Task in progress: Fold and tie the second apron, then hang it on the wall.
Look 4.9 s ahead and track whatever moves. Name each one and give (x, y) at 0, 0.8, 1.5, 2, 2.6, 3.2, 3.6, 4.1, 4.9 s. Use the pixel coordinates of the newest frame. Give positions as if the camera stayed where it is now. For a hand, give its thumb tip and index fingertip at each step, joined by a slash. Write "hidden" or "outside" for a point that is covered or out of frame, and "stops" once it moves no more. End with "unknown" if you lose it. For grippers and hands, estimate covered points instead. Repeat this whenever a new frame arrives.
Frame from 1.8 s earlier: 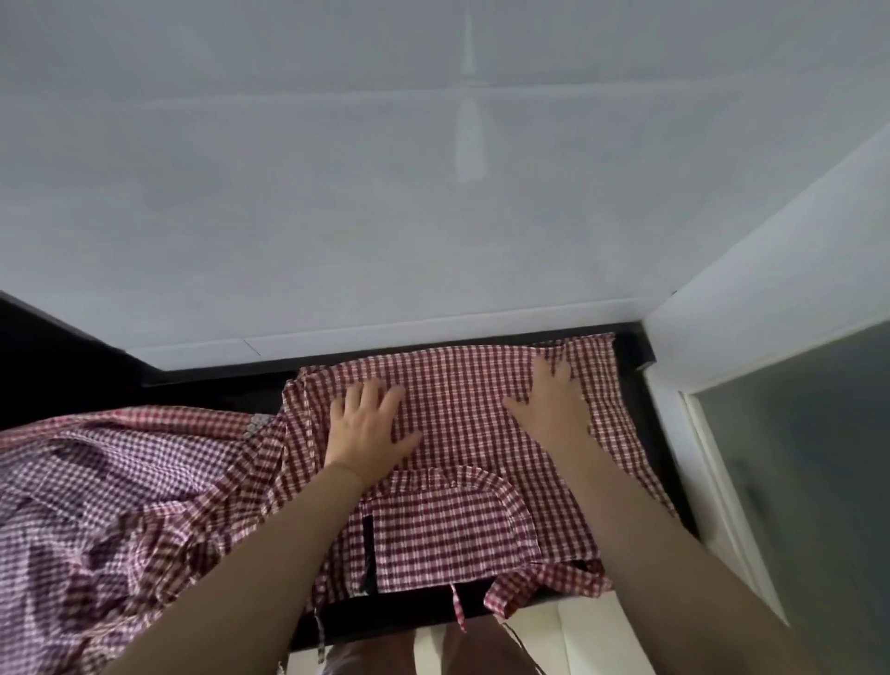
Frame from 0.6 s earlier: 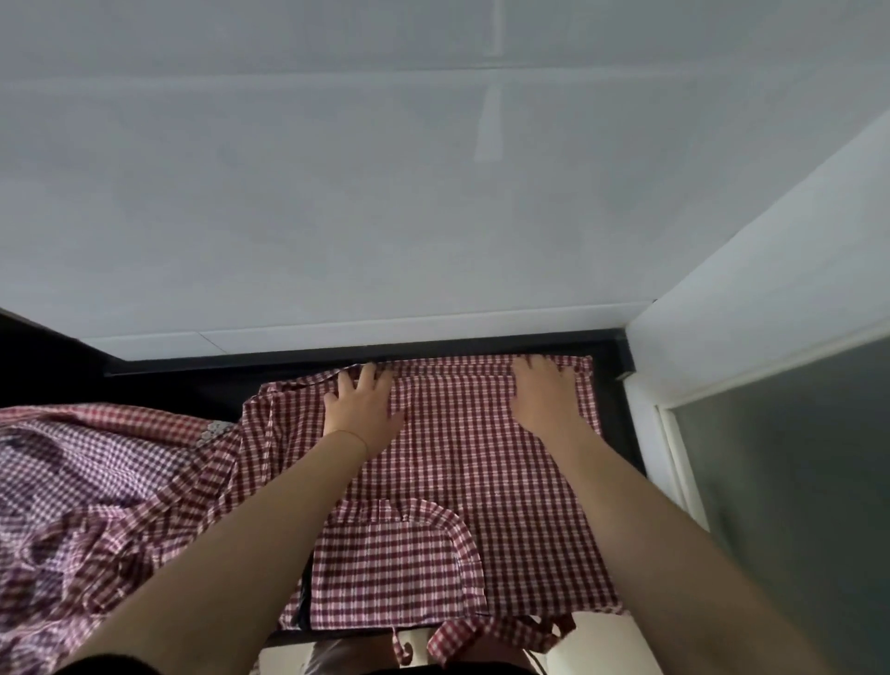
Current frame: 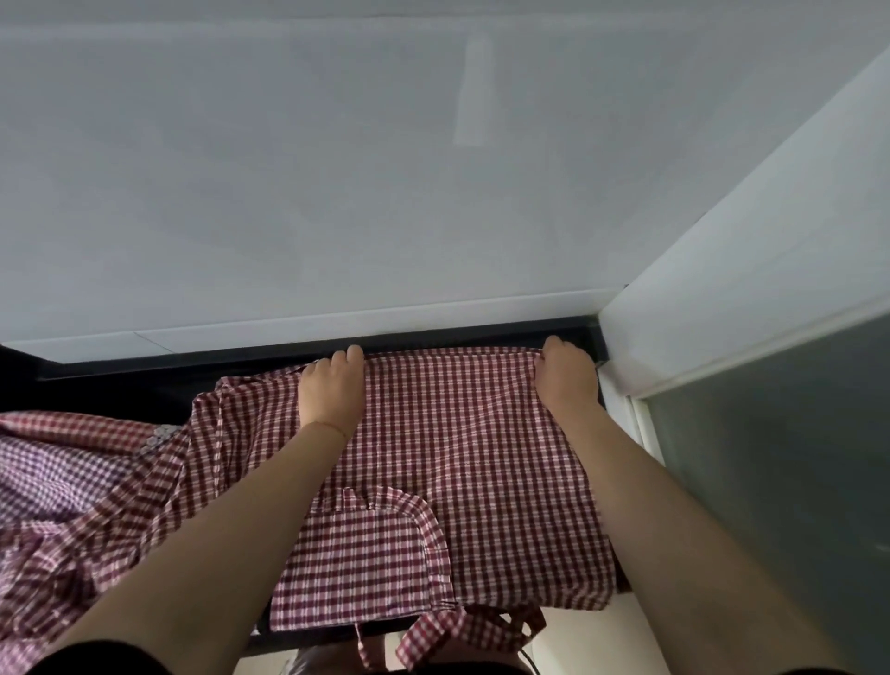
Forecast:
dark red checked apron: (396, 466) (351, 474) (344, 477) (283, 502) (269, 496) (286, 495) (305, 489) (303, 483) (331, 475)
left hand: (341, 382)/(352, 378) (286, 405)/(289, 390) (174, 401)/(176, 386) (158, 388)/(161, 400) (174, 373)/(193, 371) (234, 383)/(225, 382) (235, 393)/(255, 369) (220, 350)/(220, 366) (194, 349)/(211, 357)
right hand: (543, 356)/(546, 362) (420, 379)/(420, 363) (252, 405)/(243, 370) (230, 376)/(232, 372) (222, 376)/(241, 389) (228, 375)/(239, 386) (258, 377)/(256, 387) (252, 374)/(276, 381) (353, 354)/(361, 341)

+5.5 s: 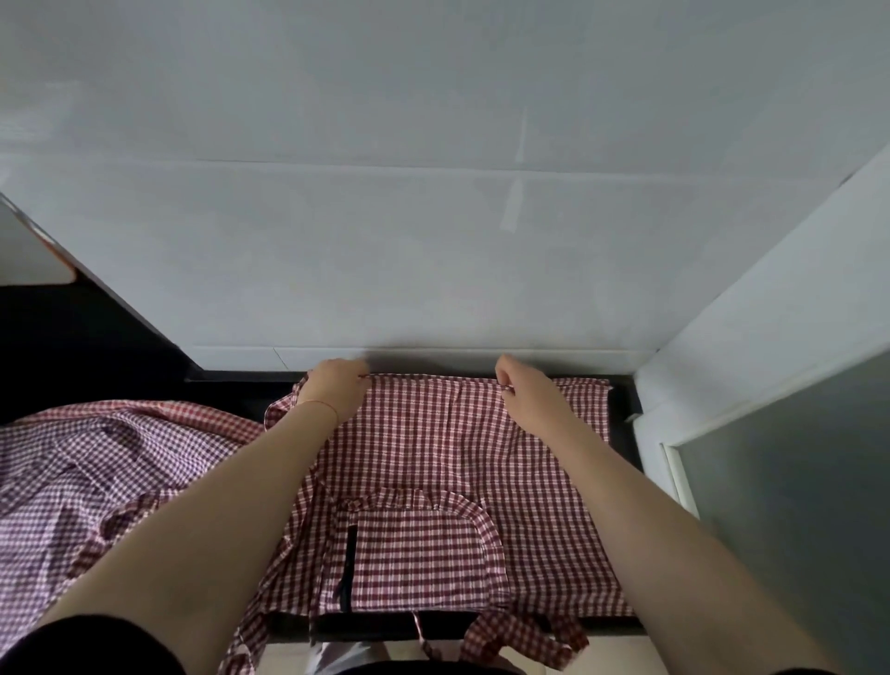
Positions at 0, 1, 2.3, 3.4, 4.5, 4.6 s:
dark red checked apron: (417, 480) (422, 480) (433, 469) (402, 496) (416, 510) (416, 511)
left hand: (363, 372)/(366, 377) (356, 369)/(358, 375) (342, 378)/(345, 376) (343, 509)/(347, 488) (361, 568)/(353, 537) (362, 557)/(349, 545)
right hand: (508, 389)/(503, 386) (514, 392)/(530, 391) (595, 382)/(593, 381) (614, 495)/(628, 481) (595, 547)/(621, 520) (604, 542)/(605, 557)

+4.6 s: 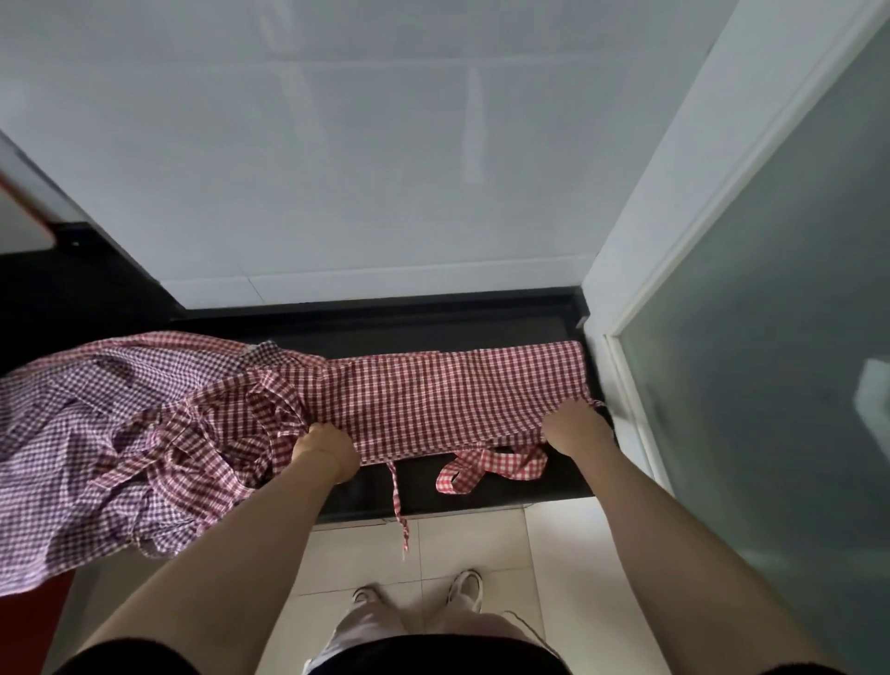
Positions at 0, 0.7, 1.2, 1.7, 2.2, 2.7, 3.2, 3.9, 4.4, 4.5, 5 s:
dark red checked apron: (389, 408) (416, 403) (427, 400) (427, 397) (405, 387) (356, 370) (373, 370) (332, 376) (332, 378) (358, 379) (425, 383)
purple checked apron: (70, 445) (70, 445) (70, 445) (70, 445) (70, 445) (62, 444) (64, 437) outside (16, 360) stops
light red checked apron: (195, 341) (195, 341) (195, 341) (195, 341) (195, 341) (195, 341) (195, 341) (195, 341) (195, 341) (195, 341) (287, 342)
left hand: (344, 449)/(333, 445) (440, 398)/(425, 359) (434, 402)/(420, 361) (420, 382)/(418, 344) (187, 390)/(197, 358) (197, 355)/(235, 320) (247, 357)/(262, 343) (115, 309)/(128, 298) (197, 364)/(218, 346) (206, 352)/(225, 341) (288, 336)/(284, 336)
right hand: (557, 419)/(559, 432) (442, 385)/(446, 355) (533, 376)/(549, 353) (532, 371)/(548, 342) (331, 383)/(344, 357) (283, 359)/(288, 345) (304, 355)/(311, 348) (348, 358)/(367, 350) (353, 341)/(352, 326) (378, 371)/(386, 356) (445, 379)/(484, 381)

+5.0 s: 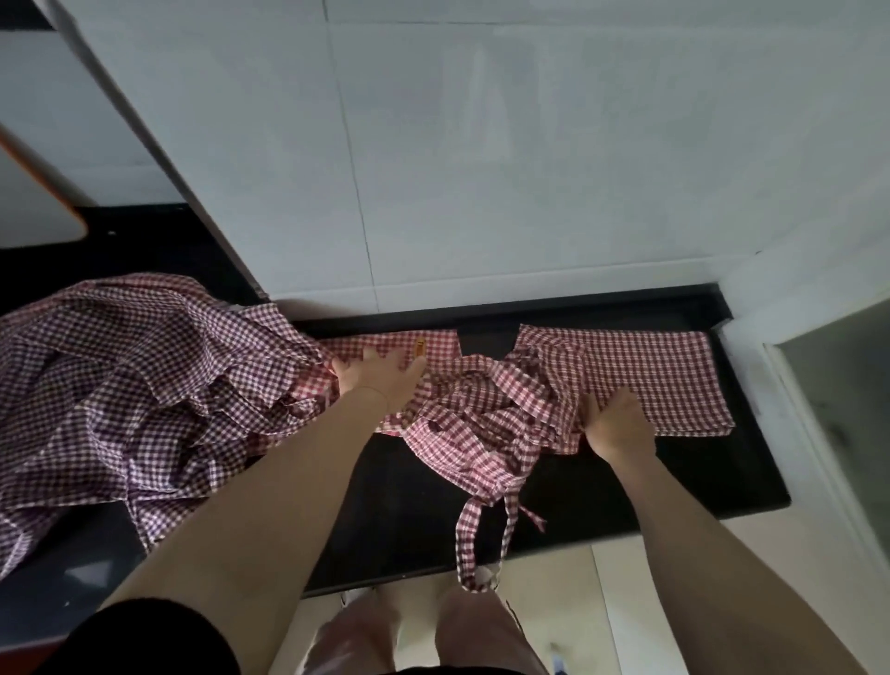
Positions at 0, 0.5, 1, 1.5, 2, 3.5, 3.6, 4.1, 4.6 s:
dark red checked apron: (556, 397) (582, 383) (540, 385) (548, 399) (554, 402) (532, 401) (531, 401) (539, 402) (546, 408)
light red checked apron: (389, 351) (344, 382) (247, 418) (280, 422) (273, 419) (219, 431) stops
left hand: (423, 356)/(401, 351) (432, 394)/(442, 364) (332, 431)/(312, 406) (412, 431)/(389, 386) (374, 405)/(350, 386) (420, 427)/(407, 402) (417, 446)/(415, 411) (455, 473)/(430, 496) (429, 409)/(428, 417)
right hand: (590, 395)/(625, 394) (583, 392)/(612, 371) (584, 380)/(597, 381) (572, 415)/(595, 382) (489, 380)/(518, 363) (513, 471)/(521, 408) (514, 451)/(521, 409) (524, 463)/(529, 414) (555, 399)/(553, 389)

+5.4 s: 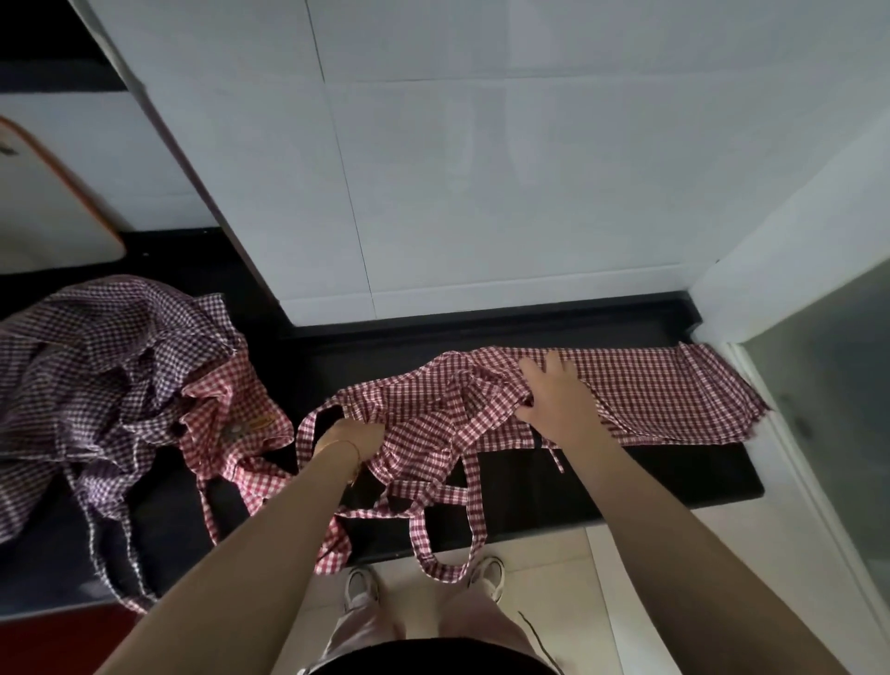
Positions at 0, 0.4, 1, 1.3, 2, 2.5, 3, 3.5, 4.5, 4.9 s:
dark red checked apron: (515, 397) (512, 396) (512, 404) (512, 404) (513, 404) (496, 402) (506, 402) (510, 410) (525, 397) (509, 404)
left hand: (378, 430)/(361, 452) (388, 454)/(390, 452) (362, 450)/(380, 438) (364, 445)/(395, 411) (362, 441)/(366, 418) (326, 415)/(317, 434) (336, 439)/(337, 439) (313, 451)/(318, 450) (393, 395)/(390, 408) (410, 391)/(414, 392)
right hand: (516, 405)/(523, 361) (506, 426)/(496, 403) (440, 460)/(459, 452) (453, 438)/(450, 448) (434, 412)/(444, 402) (438, 385)/(442, 369) (402, 458)/(393, 438) (424, 468)/(417, 463) (474, 457)/(493, 401) (531, 442)/(500, 391)

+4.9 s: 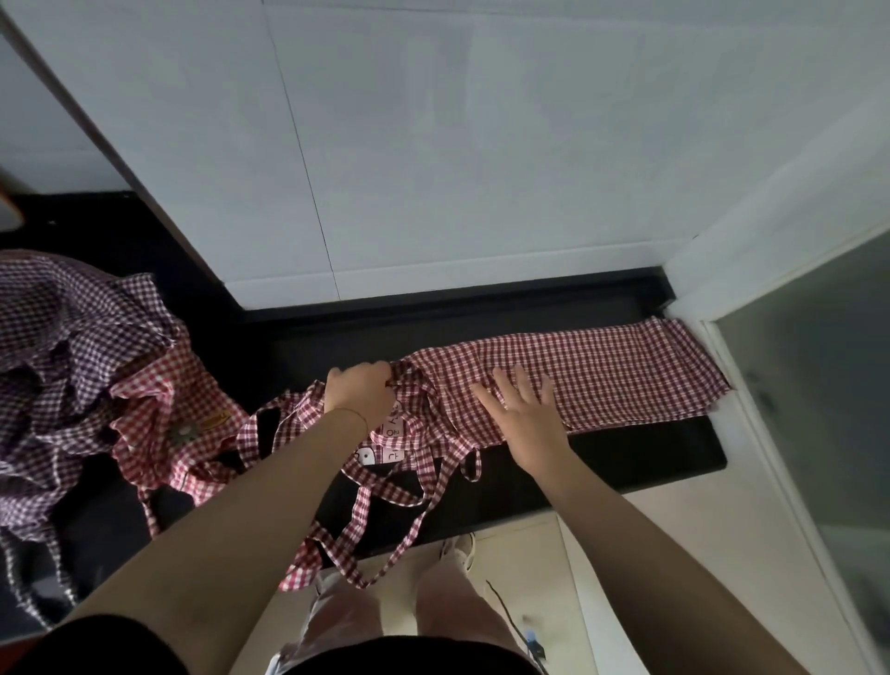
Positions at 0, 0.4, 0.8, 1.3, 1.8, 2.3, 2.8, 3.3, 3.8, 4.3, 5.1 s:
dark red checked apron: (487, 390) (485, 378) (486, 388) (484, 389) (467, 394) (465, 380) (469, 384) (491, 381) stops
left hand: (380, 380)/(385, 380) (359, 368)/(360, 366) (372, 377)/(371, 371) (334, 391)/(333, 370) (298, 449)/(299, 438) (420, 431)/(437, 416) (408, 416)/(410, 385) (426, 435)/(393, 384) (448, 454)/(433, 468) (447, 435)/(452, 398) (443, 437)/(451, 411)
right hand: (510, 428)/(477, 377) (486, 409)/(486, 399) (493, 388)/(487, 375) (507, 340)/(495, 334) (507, 283)/(517, 309) (464, 277)/(462, 271) (466, 300)/(460, 290) (446, 395)/(446, 397) (527, 389)/(523, 391) (591, 415)/(587, 418) (593, 405)/(598, 410)

